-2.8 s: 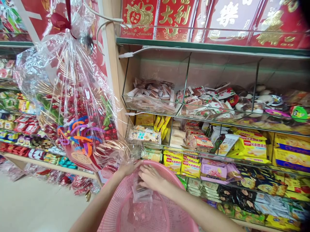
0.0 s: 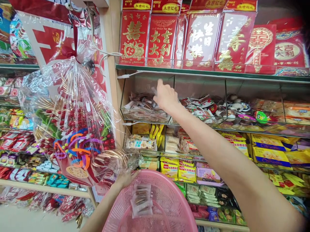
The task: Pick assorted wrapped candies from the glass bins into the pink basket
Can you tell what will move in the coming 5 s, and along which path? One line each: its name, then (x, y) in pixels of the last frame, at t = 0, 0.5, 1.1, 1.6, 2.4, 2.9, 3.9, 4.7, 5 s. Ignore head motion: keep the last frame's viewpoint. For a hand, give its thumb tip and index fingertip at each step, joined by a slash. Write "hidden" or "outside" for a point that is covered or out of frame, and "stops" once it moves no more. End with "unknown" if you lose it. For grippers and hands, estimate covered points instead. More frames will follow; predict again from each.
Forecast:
pink plastic basket: (150, 209) (149, 218) (149, 217) (149, 207) (150, 194) (150, 193) (150, 209) (150, 209) (150, 204)
brown candy in clear wrapper: (155, 91) (144, 172) (140, 187) hidden hidden hidden hidden hidden hidden
left hand: (139, 170)/(137, 170) (139, 172)/(137, 175) (139, 173)/(135, 176) (138, 176)/(137, 174) (139, 172)/(134, 173) (138, 171)/(134, 175) (139, 172)/(135, 174) (139, 177)/(137, 173) unknown
right hand: (156, 95)/(159, 83) (148, 180)/(144, 171) (145, 186)/(140, 181) (142, 185)/(140, 178) (151, 102)/(149, 91) (158, 100)/(154, 93) (149, 130)/(136, 117) (142, 192)/(136, 182) (139, 189)/(135, 177)

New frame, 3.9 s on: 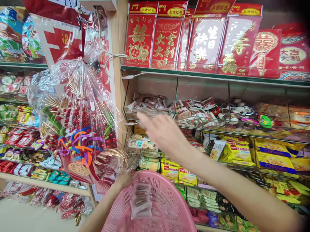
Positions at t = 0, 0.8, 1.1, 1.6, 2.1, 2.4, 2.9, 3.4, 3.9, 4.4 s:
pink plastic basket: (149, 209) (149, 209) (150, 204) (150, 196) (149, 190) (150, 188) (146, 183) (143, 180) (147, 183) (148, 192)
right hand: (152, 130)/(139, 117) (142, 191)/(136, 181) (140, 189)/(136, 176) (150, 99)/(148, 96) (153, 101)/(149, 97) (154, 103)/(150, 98) (154, 103)/(150, 98) (154, 103)/(150, 98) (153, 101)/(151, 96) (156, 94)/(152, 89)

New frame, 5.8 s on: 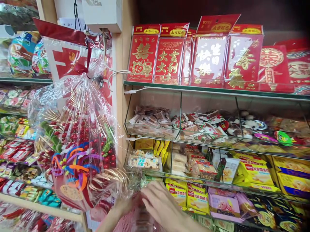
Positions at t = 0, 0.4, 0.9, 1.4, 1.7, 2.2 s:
pink plastic basket: (148, 223) (155, 218) outside outside outside outside
brown candy in clear wrapper: hidden hidden hidden (163, 107) (155, 189) (144, 213)
left hand: (139, 194)/(141, 193) (141, 194)/(139, 191) (142, 195)/(139, 193) (144, 196)/(139, 194) (142, 196)/(140, 195) (143, 197)/(136, 201)
right hand: (145, 200)/(141, 196) (158, 115)/(158, 113) (163, 116)/(163, 111) (165, 110)/(164, 103) (161, 194)/(153, 176) (150, 217)/(144, 212)

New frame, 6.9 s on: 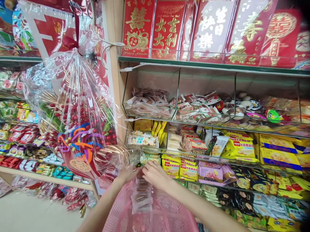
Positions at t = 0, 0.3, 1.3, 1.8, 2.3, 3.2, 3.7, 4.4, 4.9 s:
pink plastic basket: (150, 209) (151, 197) (151, 200) hidden hidden (147, 223) (147, 222) (147, 219) hidden
brown candy in clear wrapper: hidden hidden (150, 93) (142, 184) hidden hidden hidden hidden hidden
right hand: (143, 175)/(145, 173) (142, 137)/(147, 140) (150, 95)/(151, 91) (148, 189)/(144, 185) (143, 203)/(141, 204) (142, 208)/(140, 202) (142, 208)/(140, 200) (143, 204)/(141, 197) (138, 160)/(139, 150)

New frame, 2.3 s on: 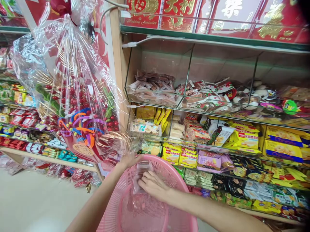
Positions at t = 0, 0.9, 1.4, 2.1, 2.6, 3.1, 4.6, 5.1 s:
pink plastic basket: hidden (146, 201) (146, 200) (147, 198) hidden hidden (147, 198) (147, 192)
brown candy in clear wrapper: hidden hidden hidden hidden hidden (142, 84) (143, 170) hidden
right hand: (144, 185)/(141, 186) (142, 189)/(141, 184) (143, 189)/(141, 182) (144, 186)/(142, 179) (141, 147)/(142, 137) (145, 88)/(144, 85) (149, 175)/(140, 165) (143, 182)/(136, 176)

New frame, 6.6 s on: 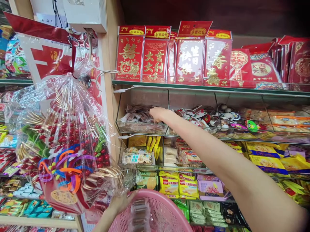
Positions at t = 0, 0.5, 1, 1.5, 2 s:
brown candy in clear wrapper: hidden hidden (151, 133) (143, 222) (139, 227)
right hand: (158, 122)/(154, 119) (158, 120)/(154, 117) (152, 139)/(150, 136) (147, 227)/(147, 221) (140, 231)/(138, 219)

